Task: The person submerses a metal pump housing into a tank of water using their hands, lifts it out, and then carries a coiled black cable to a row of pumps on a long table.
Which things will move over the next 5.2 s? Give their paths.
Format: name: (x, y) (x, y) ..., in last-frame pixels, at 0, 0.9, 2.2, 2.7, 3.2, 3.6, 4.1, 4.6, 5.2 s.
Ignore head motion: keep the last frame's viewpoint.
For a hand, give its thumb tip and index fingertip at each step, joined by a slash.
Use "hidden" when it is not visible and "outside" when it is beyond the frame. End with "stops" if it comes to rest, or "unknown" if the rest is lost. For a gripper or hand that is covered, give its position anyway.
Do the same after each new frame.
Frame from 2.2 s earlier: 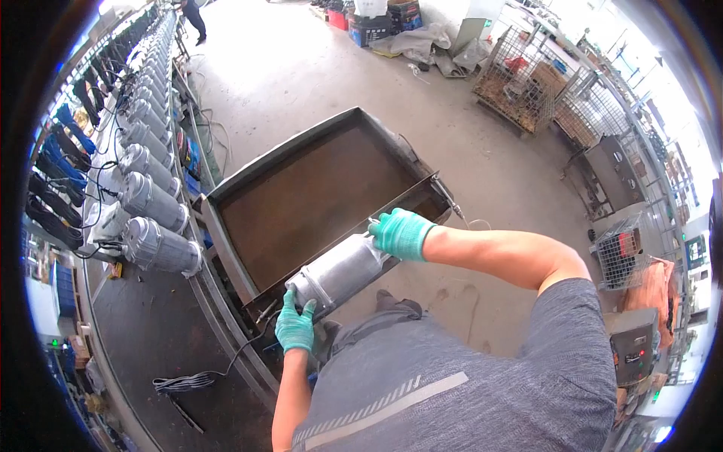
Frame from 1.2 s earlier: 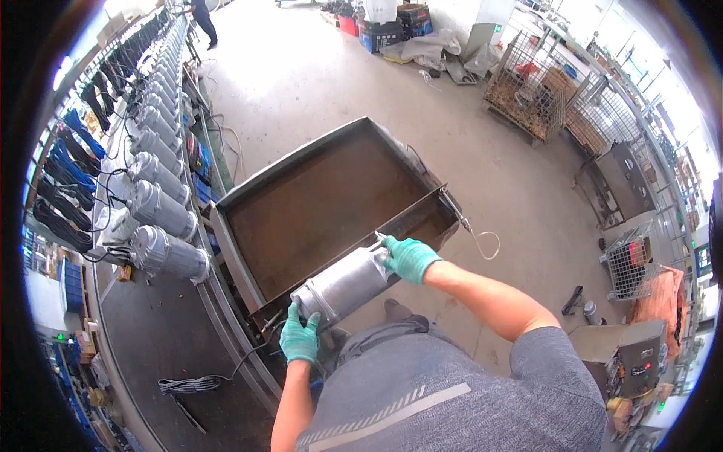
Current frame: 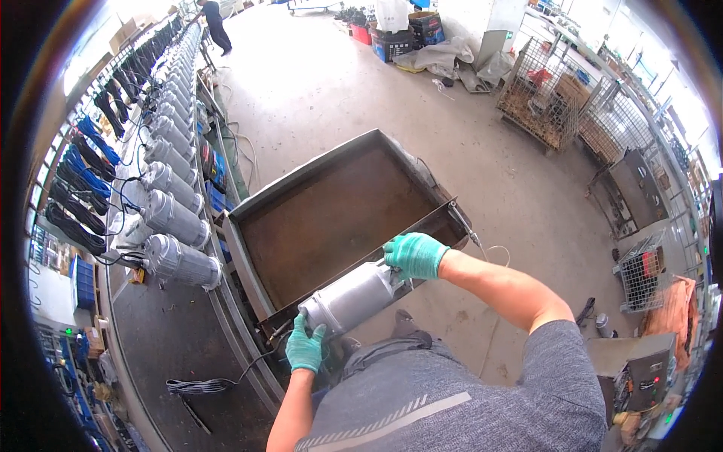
metal air nozzle with hose: (465, 225) (467, 224) (453, 265) (450, 262) (455, 263) (453, 263) (453, 262) (462, 219) (462, 222)
right hand: (394, 274)/(394, 263) (468, 236)/(482, 226) (398, 268)/(399, 260) (398, 270)/(401, 263) (398, 270)/(400, 263) (397, 272)/(401, 265) (394, 270)/(396, 262) (468, 222)/(470, 217) (445, 224)/(435, 207)

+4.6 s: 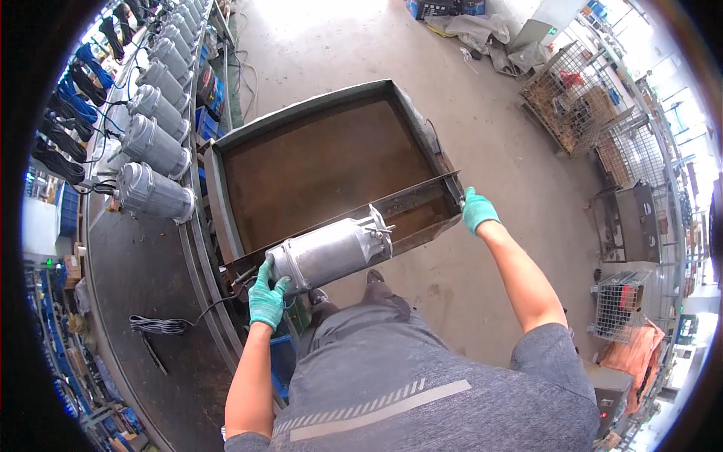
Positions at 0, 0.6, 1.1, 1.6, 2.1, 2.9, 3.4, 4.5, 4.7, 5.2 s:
short metal valve tube: (244, 276) (244, 276) (244, 276) (254, 271) (264, 267) (269, 276) (271, 278) (267, 278) (273, 278) (273, 276)
left hand: (287, 281)/(268, 254) (294, 279)/(272, 257) (240, 275)/(233, 268) (242, 267)/(238, 267) (257, 266)/(261, 266) (264, 268)/(271, 273) (276, 277)/(275, 262) (273, 282)/(274, 262) (277, 282)/(273, 269) (272, 282)/(268, 260)
right hand: (465, 203)/(468, 197) (441, 198)/(433, 177) (380, 229)/(388, 201) (379, 223)/(383, 199) (381, 220)/(386, 198) (384, 219)/(389, 198) (384, 219)/(389, 199) (381, 226)/(384, 203) stops

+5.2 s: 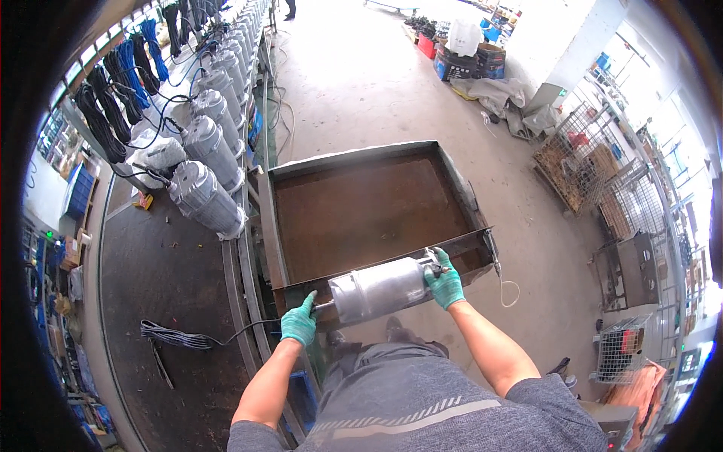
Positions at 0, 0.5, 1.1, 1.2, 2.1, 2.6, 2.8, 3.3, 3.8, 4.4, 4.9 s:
metal air nozzle with hose: (494, 250) (494, 250) (494, 250) (494, 250) (491, 251) (454, 262) (398, 303) (302, 342) (304, 337) (305, 332) (304, 330)
left hand: (315, 312)/(313, 291) (316, 305)/(317, 295) (321, 315)/(309, 309) (322, 316)/(309, 309) (296, 324)/(281, 312) (368, 307)/(345, 285) (394, 297)/(375, 272) (270, 312)/(283, 314) (290, 304)/(299, 312) (295, 302)/(303, 311) (296, 303)/(303, 312)
right hand: (425, 268)/(432, 247) (422, 268)/(429, 246) (427, 263)/(431, 245) (424, 266)/(430, 244) (483, 266)/(492, 254) (449, 289)/(448, 284) (399, 321)/(398, 313) (442, 287)/(449, 255) (429, 273)/(427, 250) (431, 270)/(422, 258) (431, 270)/(423, 259)

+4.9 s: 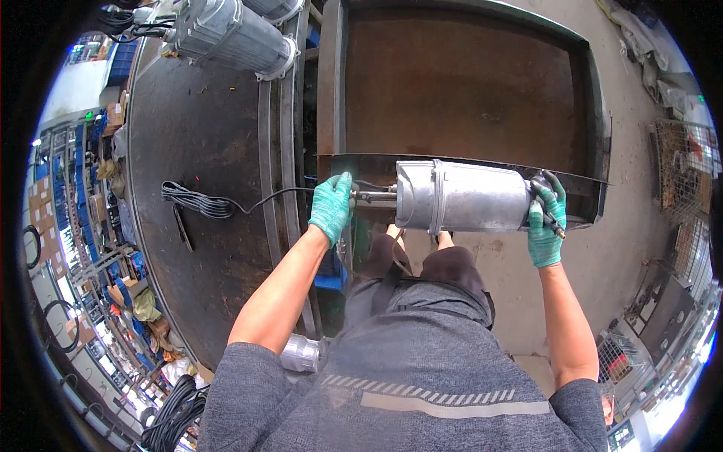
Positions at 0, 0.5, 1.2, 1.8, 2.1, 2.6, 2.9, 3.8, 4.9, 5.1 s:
silver metal pump housing: (464, 197) (464, 197) (464, 198) (470, 198) (470, 198) (470, 198) (470, 198) (476, 192) (477, 106) (472, 104)
coiled black cable: (198, 201) (198, 201) (198, 201) (198, 201) (198, 201) (198, 201) (198, 201) (207, 206) (261, 165) (261, 165)
metal air nozzle with hose: (347, 217) (345, 216) (350, 230) (564, 300) (617, 249) (603, 208) (605, 221) stops
left hand: (348, 173)/(353, 187) (348, 172)/(353, 186) (329, 185)/(335, 185) (578, 256)/(578, 252) (483, 230)/(483, 225) (304, 210)/(293, 197) (315, 207)/(306, 182) (289, 174)/(282, 178) (376, 110)/(375, 101) (383, 111)/(374, 115)

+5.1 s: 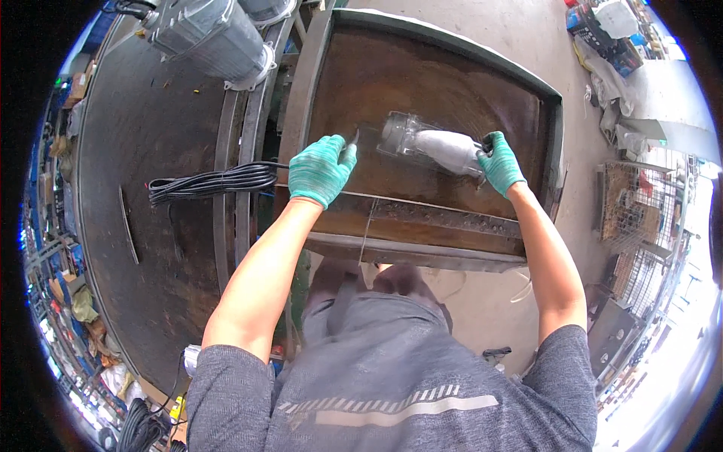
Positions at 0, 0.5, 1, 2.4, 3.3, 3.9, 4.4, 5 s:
left hand: (349, 145)/(340, 148) (344, 151)/(333, 161) (342, 143)/(326, 153) (342, 142)/(325, 154) (339, 143)/(324, 154) (336, 142)/(319, 153) (332, 141)/(315, 151) (330, 142)/(312, 153)
right hand: (479, 153)/(483, 141) (485, 159)/(484, 154) (483, 151)/(487, 148) (483, 151)/(487, 146) (525, 173)/(526, 173) (533, 183)/(532, 190) stops

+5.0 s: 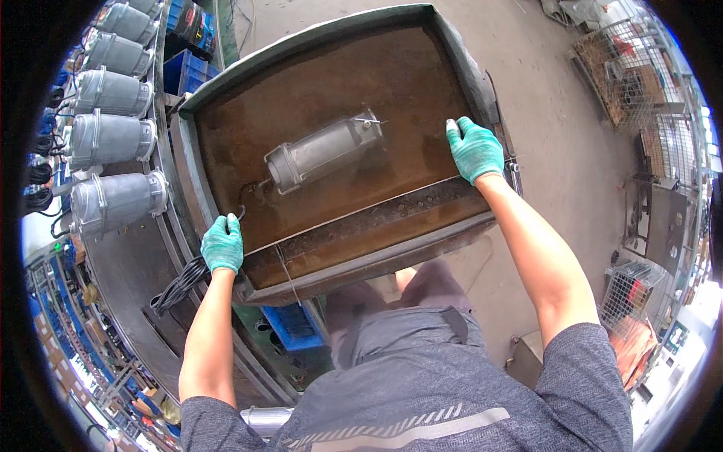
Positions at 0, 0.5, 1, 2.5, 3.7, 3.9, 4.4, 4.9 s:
left hand: (232, 214)/(228, 229) (231, 214)/(228, 229) (231, 214)/(229, 229) (234, 212)/(233, 226) (245, 209)/(241, 222) (250, 213)/(244, 216) (240, 206)/(240, 217) (221, 204)/(225, 215)
right hand: (451, 122)/(460, 130) (450, 123)/(459, 129) (451, 123)/(460, 129) (455, 122)/(467, 130) (395, 121)/(393, 116) (393, 119)/(393, 115) (386, 118)/(390, 116) (305, 126)/(324, 112)

